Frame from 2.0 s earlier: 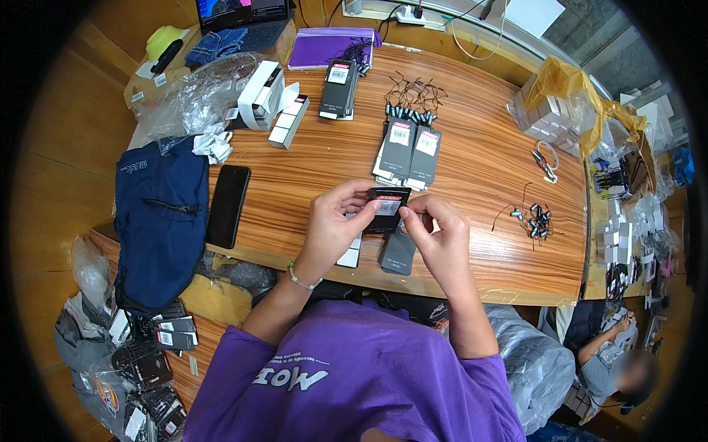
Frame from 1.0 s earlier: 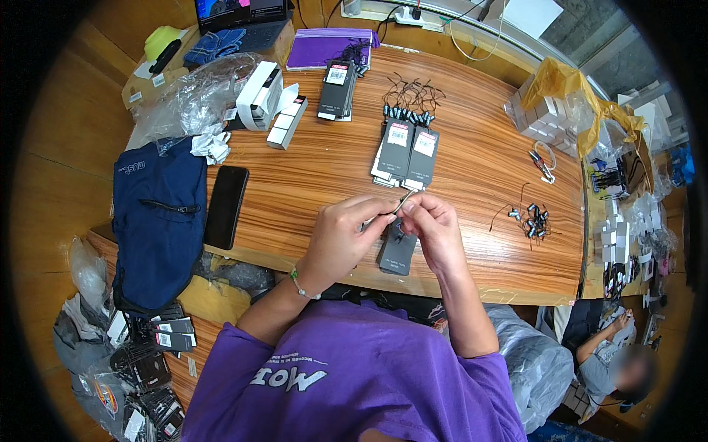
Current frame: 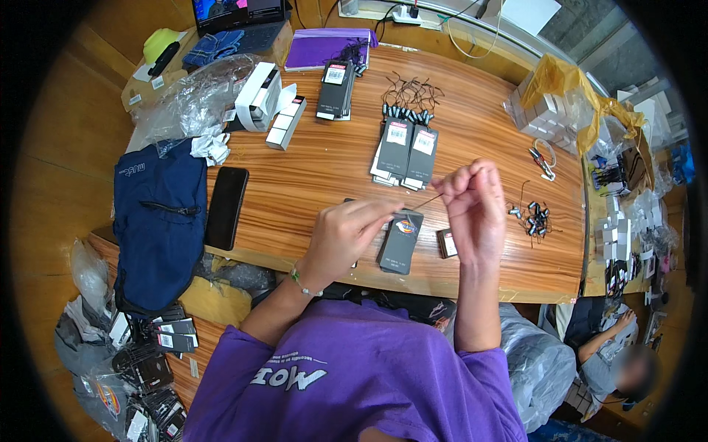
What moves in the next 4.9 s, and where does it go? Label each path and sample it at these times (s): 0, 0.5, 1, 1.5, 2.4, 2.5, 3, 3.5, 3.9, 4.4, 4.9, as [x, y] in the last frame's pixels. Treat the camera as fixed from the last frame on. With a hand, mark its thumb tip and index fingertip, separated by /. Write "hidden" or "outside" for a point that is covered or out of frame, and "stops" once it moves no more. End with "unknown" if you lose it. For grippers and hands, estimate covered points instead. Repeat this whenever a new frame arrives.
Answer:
black hang tag with barcode label: [398, 212] [429, 226] [409, 236] [400, 228] [410, 230] [411, 229] [418, 232] [411, 228] [416, 228] [417, 166] [382, 208]
black cord with plastic seal: [426, 202] [459, 212] [419, 203] [413, 197] [414, 196] [416, 196] [427, 195] [439, 195] [434, 177] [394, 174] [397, 182]
narrow white label strip: [350, 243] [351, 234] [362, 226] [391, 207] [402, 207] [405, 197] [364, 174] [380, 178] [409, 190] [376, 199] [372, 218]
left hand: [386, 221]/[395, 204] [349, 226]/[351, 196] [359, 209]/[359, 192] [389, 213]/[393, 195] [394, 211]/[403, 199] [395, 214]/[405, 202] [397, 218]/[410, 212] [397, 213]/[408, 207] [415, 199]/[408, 170] [379, 179]/[375, 162] [383, 185]/[380, 171]
right hand: [481, 171]/[472, 172] [476, 203]/[475, 182] [418, 213]/[423, 184] [410, 213]/[415, 179] [416, 204]/[423, 172] [417, 198]/[419, 175] [417, 201]/[413, 199] [461, 181]/[452, 187] [469, 162]/[457, 161] [475, 170]/[470, 164] [418, 186]/[421, 176]

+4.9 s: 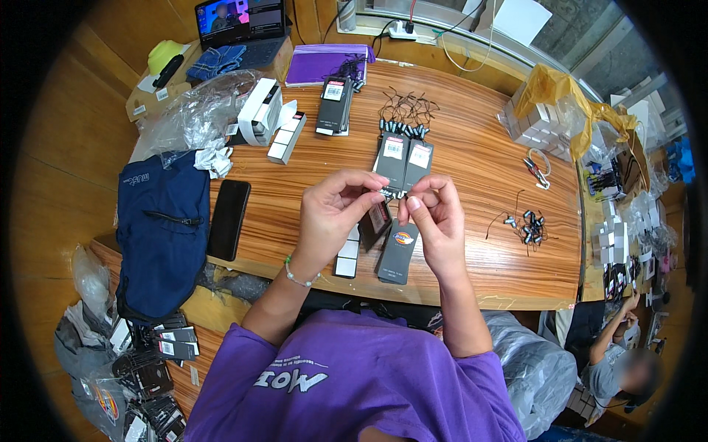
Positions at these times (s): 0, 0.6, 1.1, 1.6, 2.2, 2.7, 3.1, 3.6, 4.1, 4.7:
black hang tag with barcode label: [377, 220] [389, 230] [392, 233] [401, 243] [399, 219] [387, 173] [388, 166] [392, 161] stops
black cord with plastic seal: [393, 194] [393, 206] [401, 213] [403, 215] [413, 192] [412, 123] [402, 113] [398, 125] hidden hidden
narrow white label strip: [367, 229] hidden hidden hidden hidden [373, 200] hidden hidden hidden hidden
black hang tag with logo: [397, 252] [397, 252] [397, 252] [397, 252] [397, 252] [397, 252] [397, 252] [397, 252] [411, 245] [430, 255]
small barcode tag: hidden hidden hidden hidden hidden [447, 253] [447, 253] [447, 253] [447, 252] [428, 256]
left hand: [379, 198]/[376, 184] [383, 209]/[381, 200] [393, 213]/[378, 205] [400, 218]/[385, 211] [398, 214]/[394, 177] [396, 157]/[397, 142] [391, 150]/[388, 135] [382, 211]/[379, 185] [396, 257]/[401, 218] [402, 248]/[409, 227]
right hand: [411, 198]/[414, 189] [404, 209]/[415, 195] [414, 208]/[427, 187] [417, 211]/[413, 194] [430, 179]/[413, 183] [455, 74]/[439, 74] [413, 60]/[404, 67] [422, 88]/[425, 87] [450, 257]/[447, 235] [430, 250]/[435, 234]

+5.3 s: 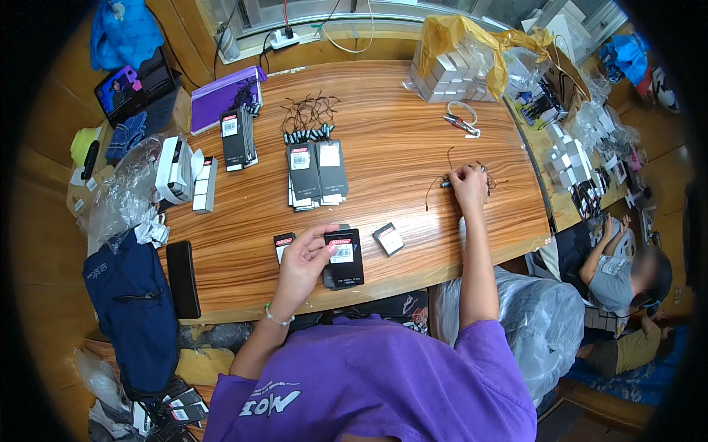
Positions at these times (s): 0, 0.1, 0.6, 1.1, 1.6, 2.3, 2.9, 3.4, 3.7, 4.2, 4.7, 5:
black hang tag with logo: [345, 259] [341, 261] [398, 233] [383, 243] [378, 247] [338, 216] [333, 215] [331, 213] [330, 212] [335, 210] [357, 210] [353, 210]
small barcode tag: [341, 250] [338, 252] [396, 228] [396, 243] [393, 248] [360, 226] [359, 227] [357, 225] [355, 224] [361, 221] [357, 203] [349, 208]
black cord with plastic seal: [478, 171] [460, 177] [439, 186] [408, 214] [447, 235] hidden hidden hidden hidden hidden [453, 193] [435, 190]
left hand: [335, 248]/[334, 226] [337, 251]/[338, 230] [398, 223]/[405, 214] [386, 235]/[392, 225] [381, 240]/[387, 230] [338, 211]/[338, 188] [334, 212]/[332, 189] [331, 211]/[328, 189] [326, 210]/[323, 189] [331, 210]/[328, 188] [347, 201]/[342, 182] [348, 209]/[341, 190]
right hand: [455, 170]/[460, 174] [461, 160]/[461, 165] [409, 181]/[404, 183] [451, 162]/[452, 156] [466, 188]/[469, 170] [375, 225]/[381, 210] [374, 230]/[379, 210] [381, 229]/[383, 209] [378, 230]/[381, 212] [385, 226]/[388, 205] [402, 211]/[408, 192] [382, 219]/[389, 199]

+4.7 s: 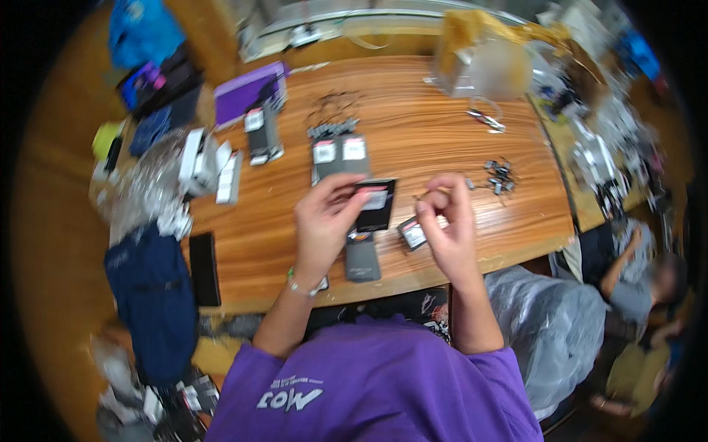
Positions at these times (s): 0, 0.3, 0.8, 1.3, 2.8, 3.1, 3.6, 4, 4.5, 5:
black hang tag with logo: [374, 206] [366, 206] [368, 212] [366, 211] [367, 268] [372, 241] [338, 235] [343, 232] [348, 230] [339, 243]
black cord with plastic seal: [469, 185] [451, 182] [449, 181] [445, 181] [390, 239] [393, 226] [415, 200] [432, 194] stops
narrow white label strip: [308, 265] [308, 265] [308, 265] [308, 265] [308, 265] [312, 261] [312, 258] [322, 241] [331, 218] [279, 185]
left hand: [363, 196]/[357, 176] [364, 204]/[356, 184] [365, 204]/[366, 188] [367, 206]/[368, 190] [306, 235]/[290, 200] [306, 255]/[296, 227] [300, 239]/[294, 225] [312, 227]/[305, 212] [331, 224]/[330, 210] [329, 219]/[337, 208]
right hand: [418, 204]/[424, 185] [399, 213]/[405, 192] [387, 206]/[394, 184] [385, 206]/[389, 182] [415, 187]/[406, 159] [411, 194]/[409, 168] [361, 210]/[357, 185] [341, 220]/[337, 196] [347, 209]/[350, 185] [348, 193]/[341, 194]

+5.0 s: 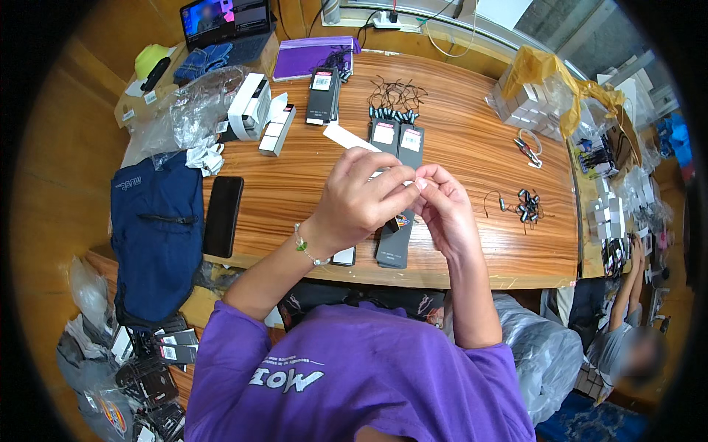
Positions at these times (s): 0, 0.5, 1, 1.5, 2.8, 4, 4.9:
black hang tag with logo: [398, 221] [417, 187] [412, 189] [388, 186] [393, 203] [428, 195] [406, 153]
small barcode tag: hidden hidden hidden [393, 182] [396, 199] [439, 182] [409, 138]
black cord with plastic seal: [501, 203] [418, 170] [429, 171] [399, 160] [407, 176] [457, 157] [413, 103]
narrow white label strip: [360, 146] [396, 174] [400, 179] hidden hidden [409, 225] hidden
left hand: [400, 195]/[414, 187] [395, 178]/[401, 171] [406, 181]/[409, 169] [398, 166]/[398, 147] [398, 173]/[401, 162] [432, 187]/[437, 155] [406, 146]/[402, 118]
right hand: [423, 177]/[415, 177] [484, 140]/[477, 137] [494, 137]/[489, 132] [421, 167]/[432, 147] [419, 176]/[431, 156] [481, 140]/[468, 141] [417, 45]/[409, 54]

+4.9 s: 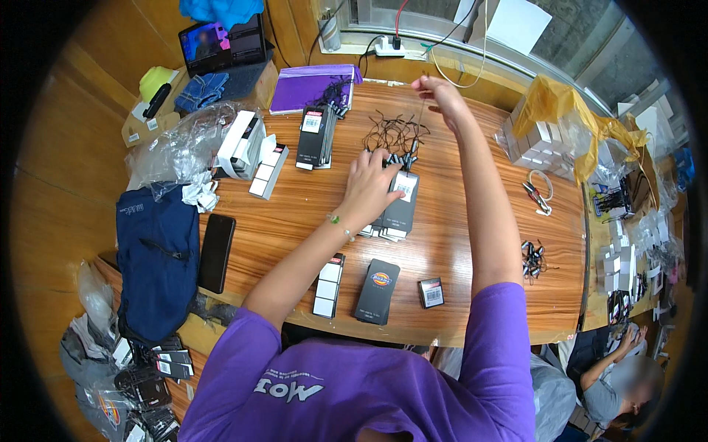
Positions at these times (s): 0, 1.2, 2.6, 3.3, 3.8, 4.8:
black hang tag with logo: [377, 292] [376, 291] [385, 300] [389, 278] [386, 273] [386, 265]
small barcode tag: [431, 293] [439, 289] [388, 291] [393, 273] [389, 269] [387, 265]
black cord with plastic seal: [495, 270] [495, 270] [485, 258] hidden hidden hidden
left hand: [402, 195]/[399, 163] [377, 280]/[380, 259] [387, 287]/[393, 265] [393, 270]/[391, 257] [390, 272]/[391, 260] [385, 272]/[387, 259]
right hand: [422, 78]/[413, 87] [442, 285]/[443, 273] [489, 253]/[490, 255] [410, 273]/[416, 266] [405, 269]/[414, 259] [403, 263]/[418, 252]

